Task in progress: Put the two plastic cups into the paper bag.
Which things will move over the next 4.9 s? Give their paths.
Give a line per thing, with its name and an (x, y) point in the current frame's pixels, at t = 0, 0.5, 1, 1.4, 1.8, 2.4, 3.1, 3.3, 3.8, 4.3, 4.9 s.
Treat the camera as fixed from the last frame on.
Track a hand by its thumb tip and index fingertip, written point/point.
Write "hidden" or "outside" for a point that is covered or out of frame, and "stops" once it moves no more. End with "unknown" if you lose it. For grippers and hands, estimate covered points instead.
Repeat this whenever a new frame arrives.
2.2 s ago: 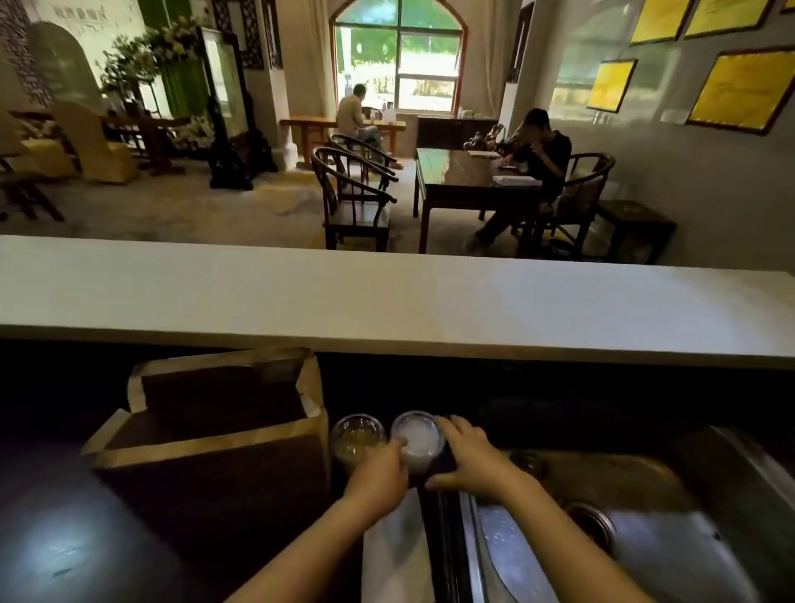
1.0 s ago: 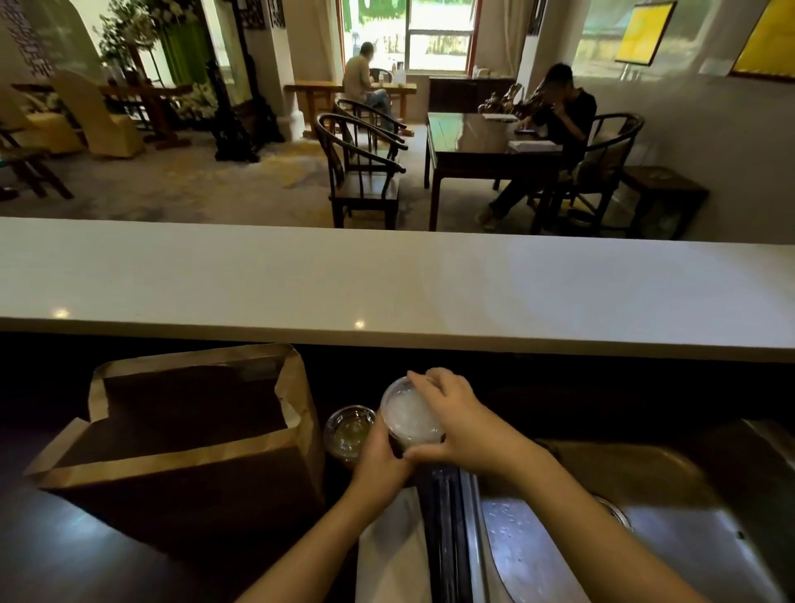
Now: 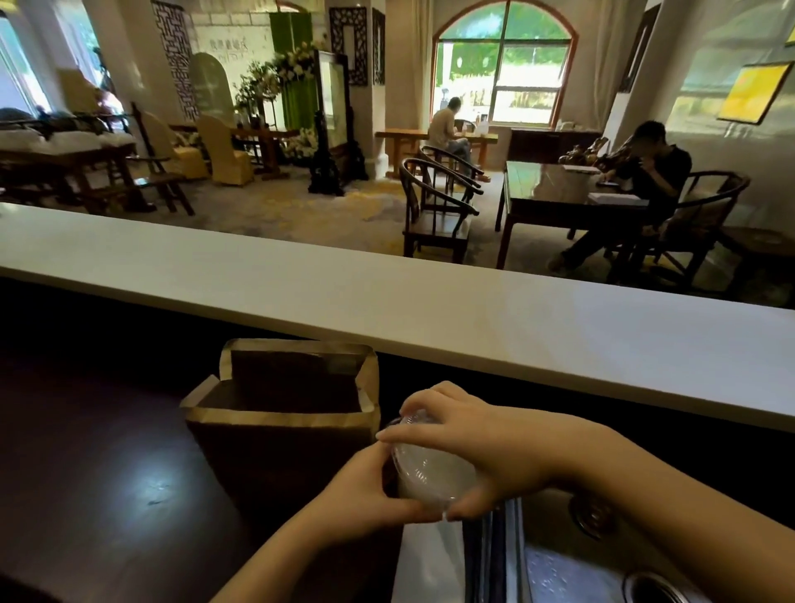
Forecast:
plastic cup of white drink: (434, 470) (310, 346) (270, 379) (277, 412) (302, 422) (251, 455) (255, 494) (255, 492) (251, 454) hidden hidden
brown paper bag: (292, 433) (292, 433) (290, 427) (281, 438) (272, 440) (281, 456) (286, 461) (288, 461) (293, 456) (275, 423) (275, 423)
left hand: (446, 506)/(437, 431) (251, 339)/(263, 325) (227, 382)/(242, 333) (208, 431)/(224, 352) (193, 457)/(178, 356) (192, 469)/(189, 356) (198, 476)/(200, 359) (200, 474)/(201, 357) (194, 457)/(203, 342) (331, 420)/(346, 377) (420, 443)/(411, 439)
right hand: (437, 506)/(368, 425) (315, 373)/(255, 302) (281, 405)/(218, 357) (290, 430)/(226, 393) (314, 440)/(255, 399) (262, 470)/(217, 428) (264, 489)/(226, 474) (272, 500)/(228, 472) (275, 463)/(223, 424) (388, 436)/(364, 357) (420, 476)/(436, 409)

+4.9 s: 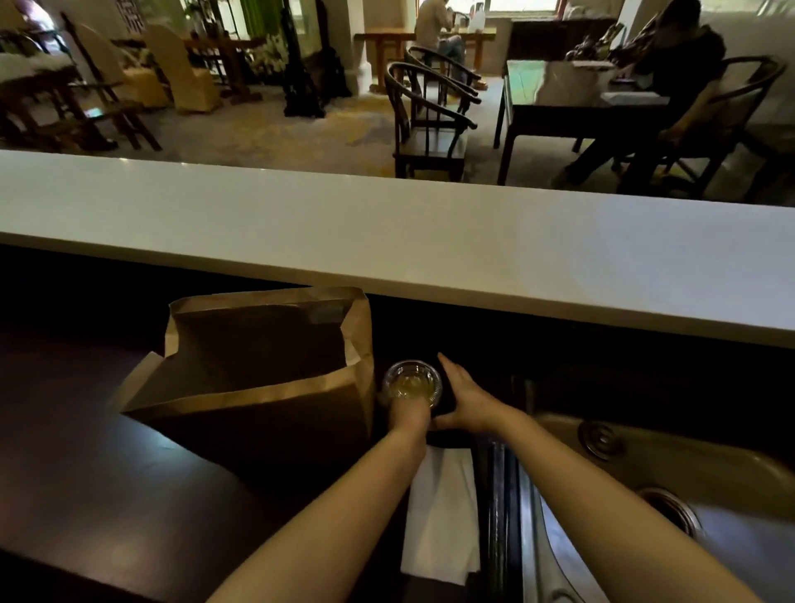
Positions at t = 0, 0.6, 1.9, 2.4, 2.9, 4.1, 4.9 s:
plastic cup of amber drink: (411, 387) (451, 354) (251, 368) (299, 430) (299, 443) (309, 439) (276, 410)
brown paper bag: (261, 385) (261, 385) (285, 411) (287, 422) stops
left hand: (425, 391)/(415, 386) (466, 401)/(421, 338) (231, 398)/(209, 325) (248, 453)/(210, 331) (269, 460)/(222, 340) (272, 459)/(227, 339) (241, 455)/(218, 329)
right hand: (427, 424)/(441, 352) (441, 388)/(461, 314) (266, 403)/(201, 332) (334, 434)/(258, 408) (323, 445)/(276, 437) (332, 459)/(285, 408) (360, 426)/(281, 373)

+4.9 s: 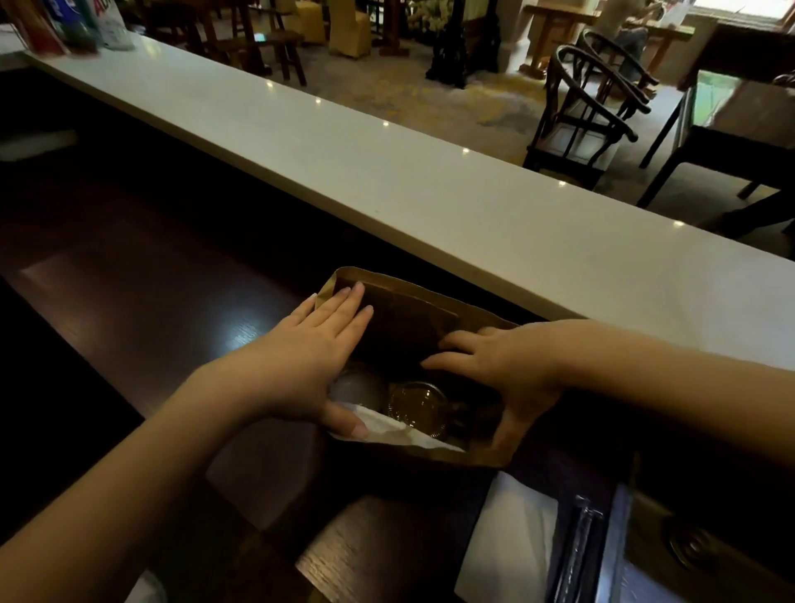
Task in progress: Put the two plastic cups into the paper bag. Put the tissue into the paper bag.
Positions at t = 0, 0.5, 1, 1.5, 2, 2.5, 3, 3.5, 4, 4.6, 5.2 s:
white folded tissue: (509, 542) (509, 542) (509, 542) (509, 542) (509, 547) (561, 505) (604, 357) (367, 344) (344, 462) (347, 462) hidden
brown paper bag: (416, 416) (415, 385) (414, 383) (414, 393) (414, 393) (414, 393) (414, 393) (399, 413) (389, 453) (394, 462) (407, 393)
left hand: (371, 429)/(377, 294) (364, 411)/(397, 316) (345, 378)/(338, 391) (454, 447)/(476, 384) (496, 520)/(484, 476) (546, 471)/(547, 463) (535, 295)/(537, 265) (347, 405)/(369, 304) (327, 482)/(336, 334) (331, 496)/(349, 345) (399, 375)/(407, 294)
right hand: (488, 446)/(414, 356) (490, 415)/(489, 417) (501, 402)/(505, 414) (547, 428)/(546, 352) (531, 524)/(552, 486) (573, 482)/(567, 462) (617, 350)/(622, 334) (408, 354)/(400, 343) (365, 483)/(372, 453) (358, 491)/(360, 411) (467, 444)/(485, 331)

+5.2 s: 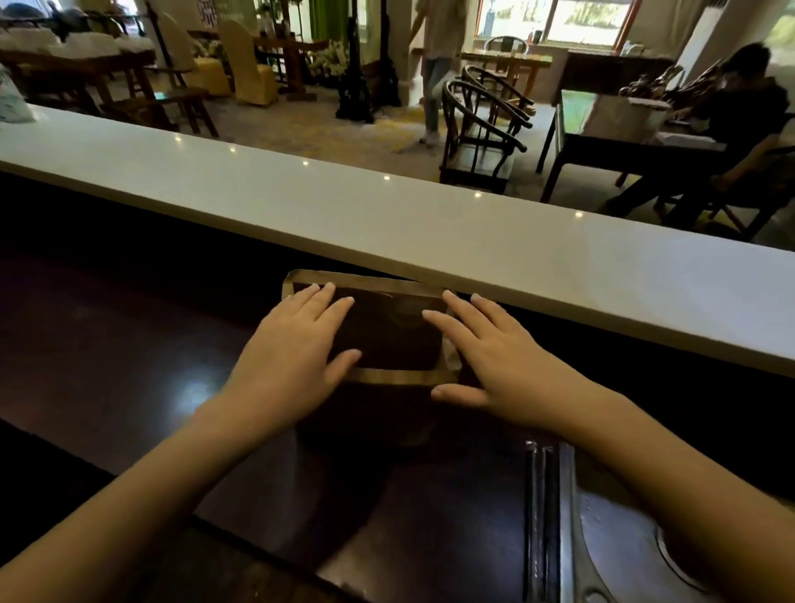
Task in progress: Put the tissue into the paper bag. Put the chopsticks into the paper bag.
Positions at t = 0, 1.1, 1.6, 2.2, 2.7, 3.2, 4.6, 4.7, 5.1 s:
wrapped black chopsticks: (539, 522) (550, 536) (547, 504) (540, 451) (579, 367) (401, 202) hidden hidden hidden
brown paper bag: (370, 370) (370, 370) (370, 370) (370, 370) (370, 370) (370, 370) (359, 366) stops
left hand: (362, 348)/(355, 285) (517, 477)/(528, 486) (514, 479)/(525, 477) (521, 423)/(543, 436) (532, 323)/(570, 327) (396, 209)/(414, 194) (307, 348)/(323, 268) (306, 351)/(323, 266) (273, 365)/(274, 276)
right hand: (424, 389)/(420, 301) (557, 471)/(555, 457) (521, 468)/(536, 469) (517, 410)/(531, 408) (544, 241)/(531, 233) (400, 112)/(398, 106) (348, 383)/(320, 329) (354, 374)/(332, 313) (418, 376)/(419, 269)

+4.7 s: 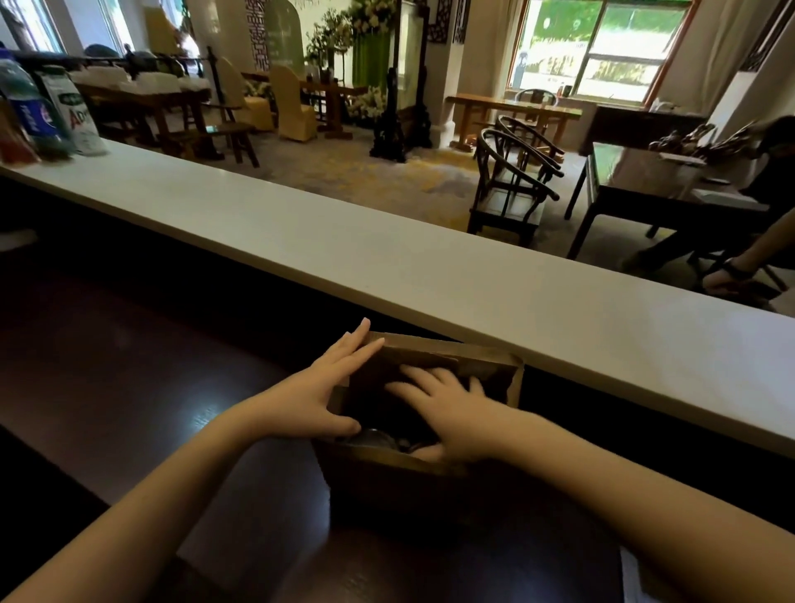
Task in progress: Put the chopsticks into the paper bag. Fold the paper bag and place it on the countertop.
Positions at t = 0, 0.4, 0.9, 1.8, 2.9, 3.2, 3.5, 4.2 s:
brown paper bag: (416, 445) (420, 445) (419, 434) (442, 448) (468, 474) (468, 477) (472, 481) (466, 467)
left hand: (362, 424)/(386, 333) (341, 453)/(337, 342) (358, 395)/(365, 386) (387, 353)/(386, 377) (438, 392)/(440, 388) (445, 403)/(449, 378) (448, 403)/(435, 401) (419, 397)/(410, 394)
right hand: (408, 451)/(386, 378) (490, 472)/(490, 347) (482, 441)/(484, 417) (515, 373)/(507, 368) (544, 394)/(534, 397) (528, 419)/(523, 416) (497, 414)/(491, 393) (505, 412)/(505, 410)

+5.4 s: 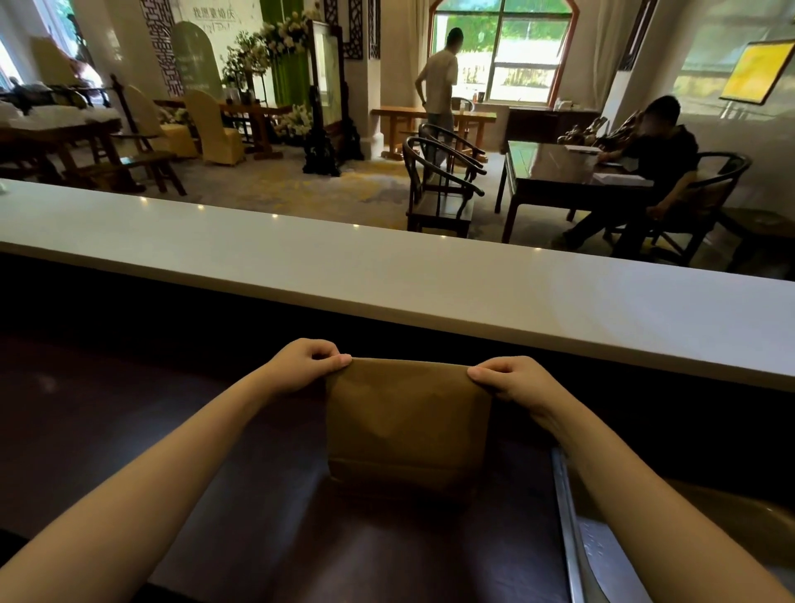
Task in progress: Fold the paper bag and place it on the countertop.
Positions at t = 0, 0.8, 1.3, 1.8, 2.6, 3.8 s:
brown paper bag: (406, 426) (409, 435) (407, 427) (431, 295) (471, 207) (472, 214)
left hand: (351, 357)/(336, 375) (372, 373)/(373, 375) (380, 353)/(373, 372) (390, 180)/(392, 191) (452, 125)/(445, 135) (448, 128)/(443, 126)
right hand: (464, 368)/(464, 380) (470, 375)/(466, 383) (474, 344)/(478, 380) (534, 164)/(519, 192) (550, 115)/(539, 133) (524, 140)/(543, 123)

